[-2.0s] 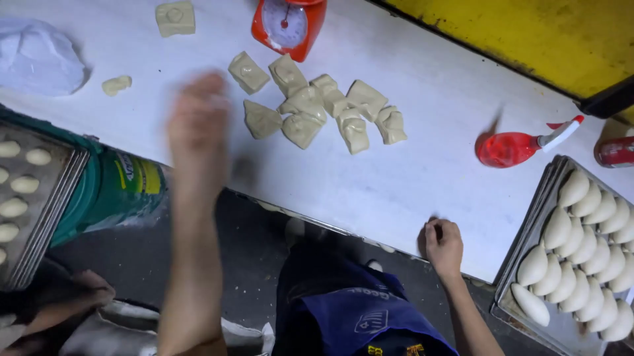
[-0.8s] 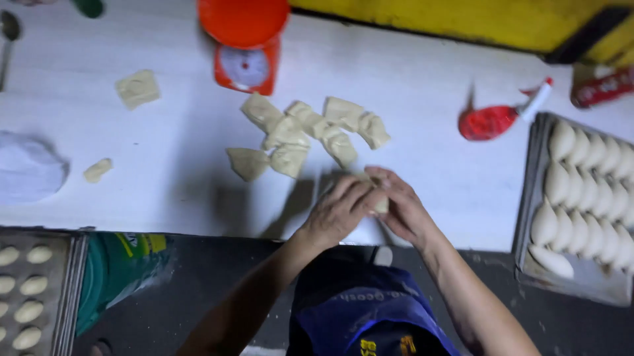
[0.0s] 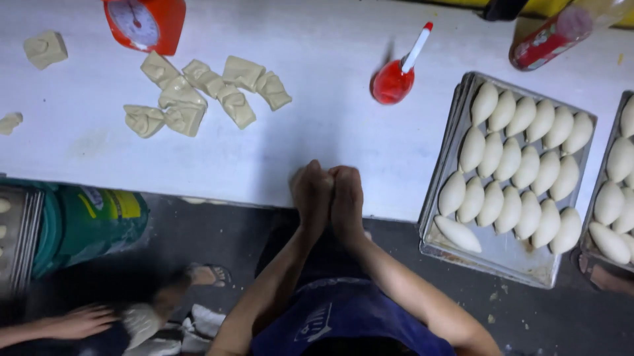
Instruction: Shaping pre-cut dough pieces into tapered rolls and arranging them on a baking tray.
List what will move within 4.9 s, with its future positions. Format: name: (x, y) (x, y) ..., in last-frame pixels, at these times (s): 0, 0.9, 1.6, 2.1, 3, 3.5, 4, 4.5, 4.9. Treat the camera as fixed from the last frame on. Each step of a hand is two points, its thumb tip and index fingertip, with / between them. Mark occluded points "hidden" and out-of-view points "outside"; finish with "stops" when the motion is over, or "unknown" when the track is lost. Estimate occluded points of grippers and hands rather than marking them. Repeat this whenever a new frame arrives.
pale dough piece: hidden (322, 151) (327, 148) (322, 149) (319, 158) (318, 164) (317, 161) (316, 161) (316, 153)
left hand: (310, 162)/(324, 178) (306, 174)/(291, 145) (320, 185)/(322, 150) (321, 151)/(319, 139) (320, 158)/(319, 141) (316, 157)/(318, 146) (311, 159)/(314, 144) (317, 162)/(316, 140) (318, 167)/(318, 144)
right hand: (344, 170)/(336, 166) (351, 171)/(359, 158) (326, 196)/(322, 168) (339, 165)/(334, 155) (324, 119)/(330, 133) (310, 121)/(318, 137) (316, 122)/(324, 139) (321, 121)/(326, 136) (326, 132)/(327, 142)

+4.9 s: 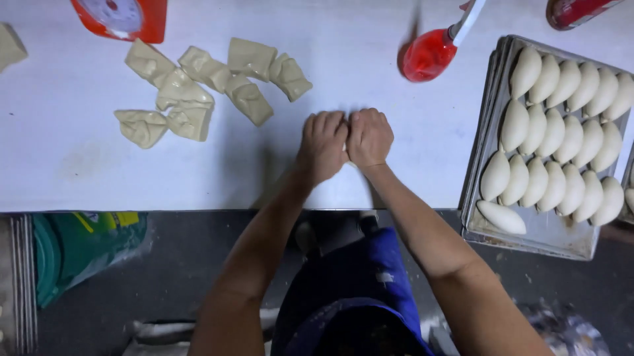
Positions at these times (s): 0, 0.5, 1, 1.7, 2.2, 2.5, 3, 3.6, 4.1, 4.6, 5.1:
pale dough piece: (348, 148) (352, 159) (350, 169) (351, 175) (353, 190) (355, 180) (353, 169) (359, 176) (354, 207) (548, 231) (549, 232)
left hand: (349, 162)/(348, 138) (350, 160)/(351, 142) (352, 165)/(354, 144) (349, 177)/(350, 150) (356, 198)/(351, 172) (387, 190)/(389, 165) (374, 167)/(371, 144) (371, 154)/(364, 154) (322, 168)/(328, 160) (343, 167)/(341, 163) (349, 170)/(338, 156)
right hand: (358, 124)/(358, 134) (364, 128)/(360, 138) (359, 136)/(358, 143) (357, 144)/(358, 151) (356, 188)/(354, 164) (386, 181)/(381, 146) (380, 171)/(376, 143) (377, 158)/(375, 136) (366, 227)/(359, 195) (549, 252)/(562, 223) (551, 249)/(560, 220)

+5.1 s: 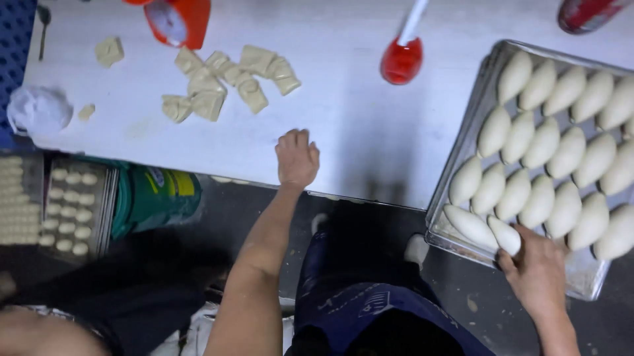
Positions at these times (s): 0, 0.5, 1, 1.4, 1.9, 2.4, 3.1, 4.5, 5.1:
pale dough piece: (506, 236) (493, 234) stops
pale dough piece: (258, 60) (258, 60) (239, 56) (290, 123) (325, 141) (315, 147) (323, 136) (325, 139) (323, 141)
left hand: (310, 148)/(304, 135) (246, 88)/(246, 82) (236, 57)/(225, 42) (262, 118)/(270, 109) (295, 126)/(310, 128) (300, 150)/(307, 143) (312, 135)/(305, 131) (307, 131)/(309, 115) (317, 124)/(316, 111)
right hand: (501, 253)/(515, 223) (315, 154)/(320, 148) (305, 149)/(312, 143) (296, 115)/(297, 106) (328, 134)/(335, 127) (311, 157)/(323, 139) (327, 132)/(336, 128) (329, 169)/(323, 142) (318, 167)/(320, 149)

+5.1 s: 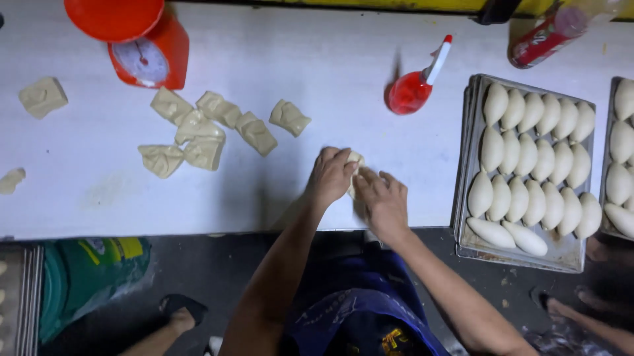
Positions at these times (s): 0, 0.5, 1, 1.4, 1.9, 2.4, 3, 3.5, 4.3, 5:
left hand: (355, 157)/(347, 143) (359, 163)/(353, 146) (359, 163)/(354, 149) (361, 170)/(355, 149) (358, 169)/(354, 148) (358, 168)/(353, 150) (357, 167)/(353, 149) (359, 165)/(355, 148) (360, 170)/(361, 150) (359, 160)/(356, 141)
right hand: (360, 200)/(358, 182) (361, 206)/(354, 180) (362, 206)/(354, 179) (363, 207)/(354, 179) (362, 207)/(354, 178) (362, 207)/(353, 178) (362, 209)/(354, 179) (355, 200)/(356, 172) (338, 203)/(353, 176) (331, 200)/(349, 172)

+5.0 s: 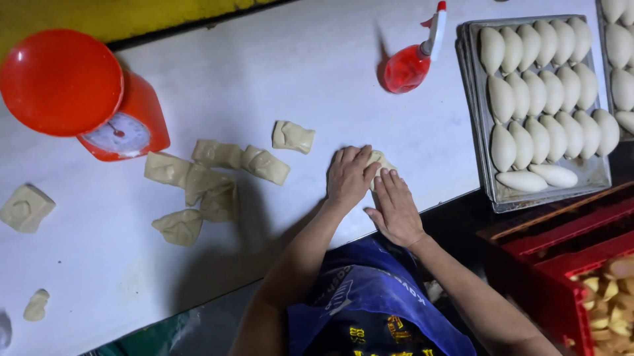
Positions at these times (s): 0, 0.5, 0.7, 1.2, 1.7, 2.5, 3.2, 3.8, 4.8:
pale dough piece: (376, 166) (378, 174) (381, 180) (381, 178) (375, 181) (380, 183) (385, 177) (384, 180) (378, 146)
left hand: (380, 164)/(370, 145) (379, 156)/(375, 152) (378, 164)/(376, 160) (376, 172)/(369, 150) (371, 185)/(366, 164) (381, 177)/(373, 154) (392, 177)/(377, 151) (384, 181)/(372, 155) (385, 148)/(364, 133)
right hand: (366, 212)/(375, 179) (389, 174)/(388, 159) (382, 161)/(375, 157) (376, 170)/(376, 151) (367, 152)/(375, 156) (386, 136)/(381, 147) (379, 144)/(378, 154) (383, 157)/(384, 160) (386, 146)/(381, 133)

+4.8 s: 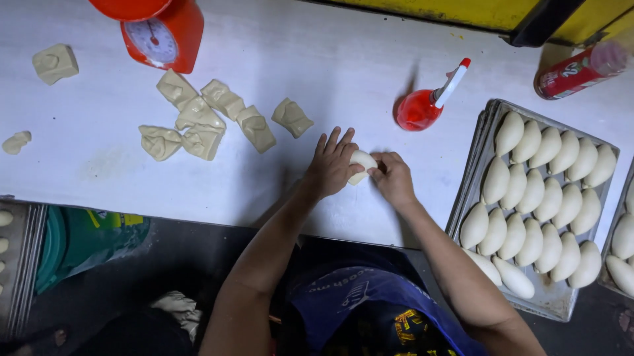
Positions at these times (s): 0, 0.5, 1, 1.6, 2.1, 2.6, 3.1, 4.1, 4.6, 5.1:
pale dough piece: (361, 165) (362, 164) (356, 164) (353, 170) (348, 163) (347, 171) (348, 163) (346, 182) (356, 187) (361, 187)
left hand: (364, 168)/(355, 148) (363, 162)/(356, 143) (356, 163)/(354, 146) (351, 168)/(353, 145) (352, 164)/(352, 138) (349, 169)/(352, 145) (352, 171)/(354, 148) (347, 188)/(350, 160) (376, 193)/(375, 165) (371, 187)/(366, 158)
right hand: (368, 169)/(370, 156) (363, 167)/(368, 153) (360, 152)/(360, 148) (354, 132)/(355, 147) (357, 124)/(359, 137) (356, 136)/(358, 145) (353, 141)/(357, 149) (352, 156)/(353, 150) (380, 184)/(377, 153) (371, 189)/(372, 158)

